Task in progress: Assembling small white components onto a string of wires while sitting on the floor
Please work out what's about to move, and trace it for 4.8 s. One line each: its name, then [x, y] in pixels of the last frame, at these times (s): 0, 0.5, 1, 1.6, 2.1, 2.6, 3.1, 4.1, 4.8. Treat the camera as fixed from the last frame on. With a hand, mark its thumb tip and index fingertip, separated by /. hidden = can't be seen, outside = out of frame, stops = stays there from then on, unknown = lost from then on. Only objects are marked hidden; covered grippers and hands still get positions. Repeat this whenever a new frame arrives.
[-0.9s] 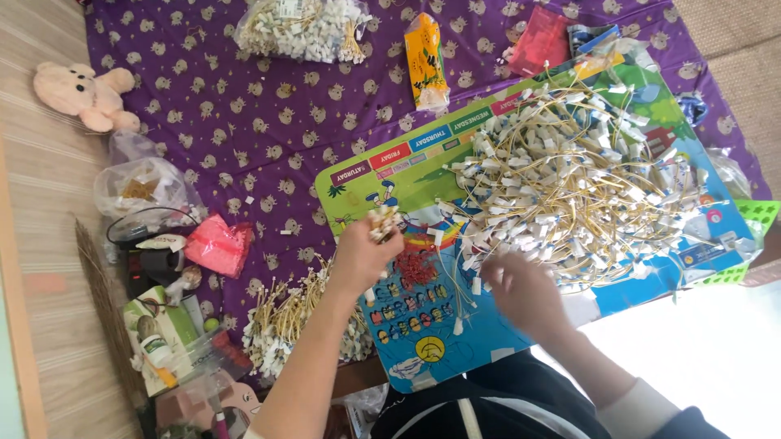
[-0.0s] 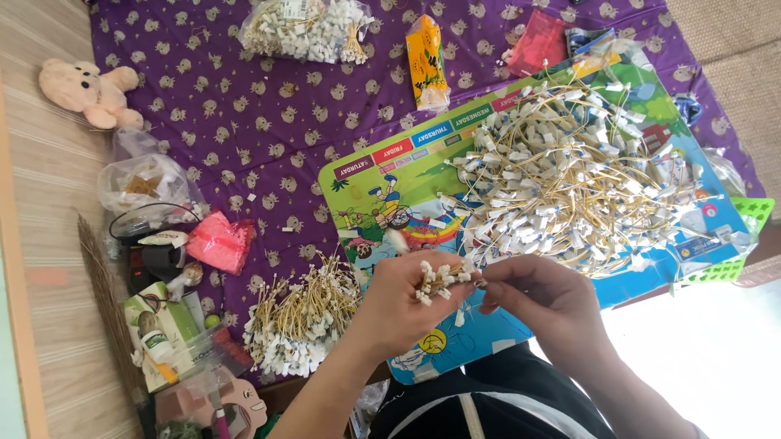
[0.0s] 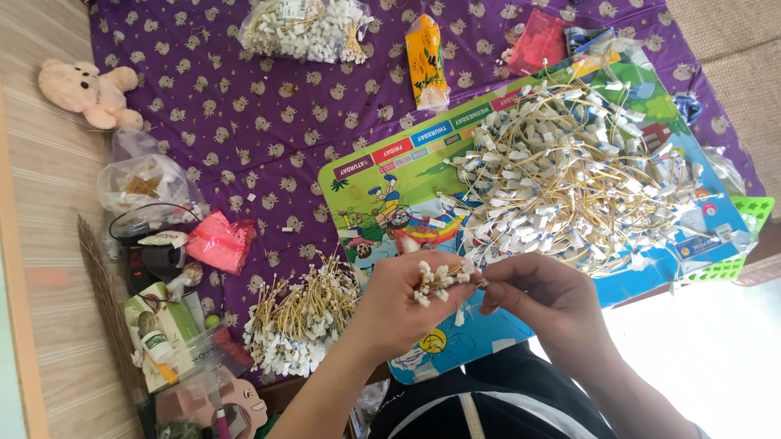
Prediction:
bundle of yellow wires with white connectors: [436, 282] [437, 295] [431, 297] [433, 301] [430, 303] [428, 298] [432, 280] [379, 231] [382, 216]
single wire with white connector: [473, 277] [475, 285] [469, 289] [473, 294] [468, 294] [464, 291] [457, 283] hidden hidden
single wire with white connector: [461, 309] [461, 309] [461, 309] [461, 309] [461, 309] [461, 309] [461, 309] [461, 309] [436, 263]
left hand: [470, 289]/[471, 272] [478, 298]/[471, 283] [475, 302]/[467, 298] [459, 299]/[471, 287] [453, 296]/[468, 282] [449, 295]/[464, 283] [454, 301]/[448, 291] [388, 240]/[382, 241] [389, 224]/[386, 221]
right hand: [491, 291]/[486, 278] [490, 295]/[480, 298] [480, 299]/[470, 300] [481, 295]/[473, 298] [473, 293]/[472, 303] [469, 296]/[466, 303] [468, 298]/[459, 298] [466, 250]/[453, 248] [443, 265]/[434, 262]

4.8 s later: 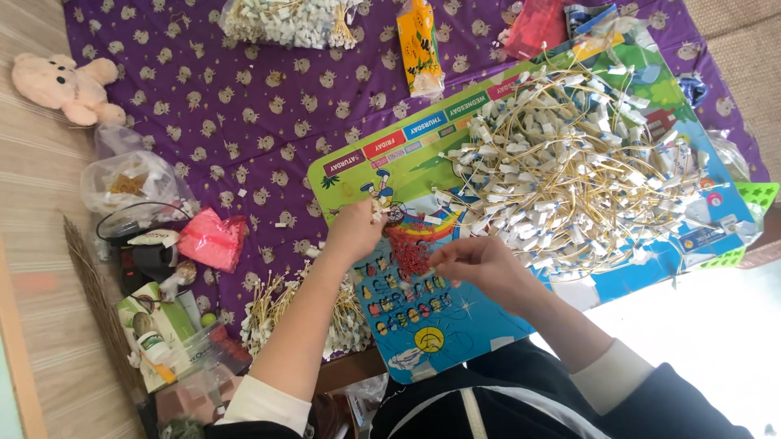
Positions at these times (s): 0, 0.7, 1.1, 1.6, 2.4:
bundle of yellow wires with white connectors: [375, 215] [411, 246] [413, 262] [406, 245] [430, 269]
single wire with white connector: [430, 270] [436, 248] [442, 260] [455, 314] [455, 270]
left hand: [382, 223]/[379, 219] [435, 244]/[428, 243] [438, 262]/[440, 255] [423, 254]/[424, 245] [456, 273]/[451, 271]
right hand: [438, 270]/[429, 266] [441, 243]/[429, 251] [446, 253]/[438, 263] [474, 321]/[467, 319] [458, 278]/[451, 280]

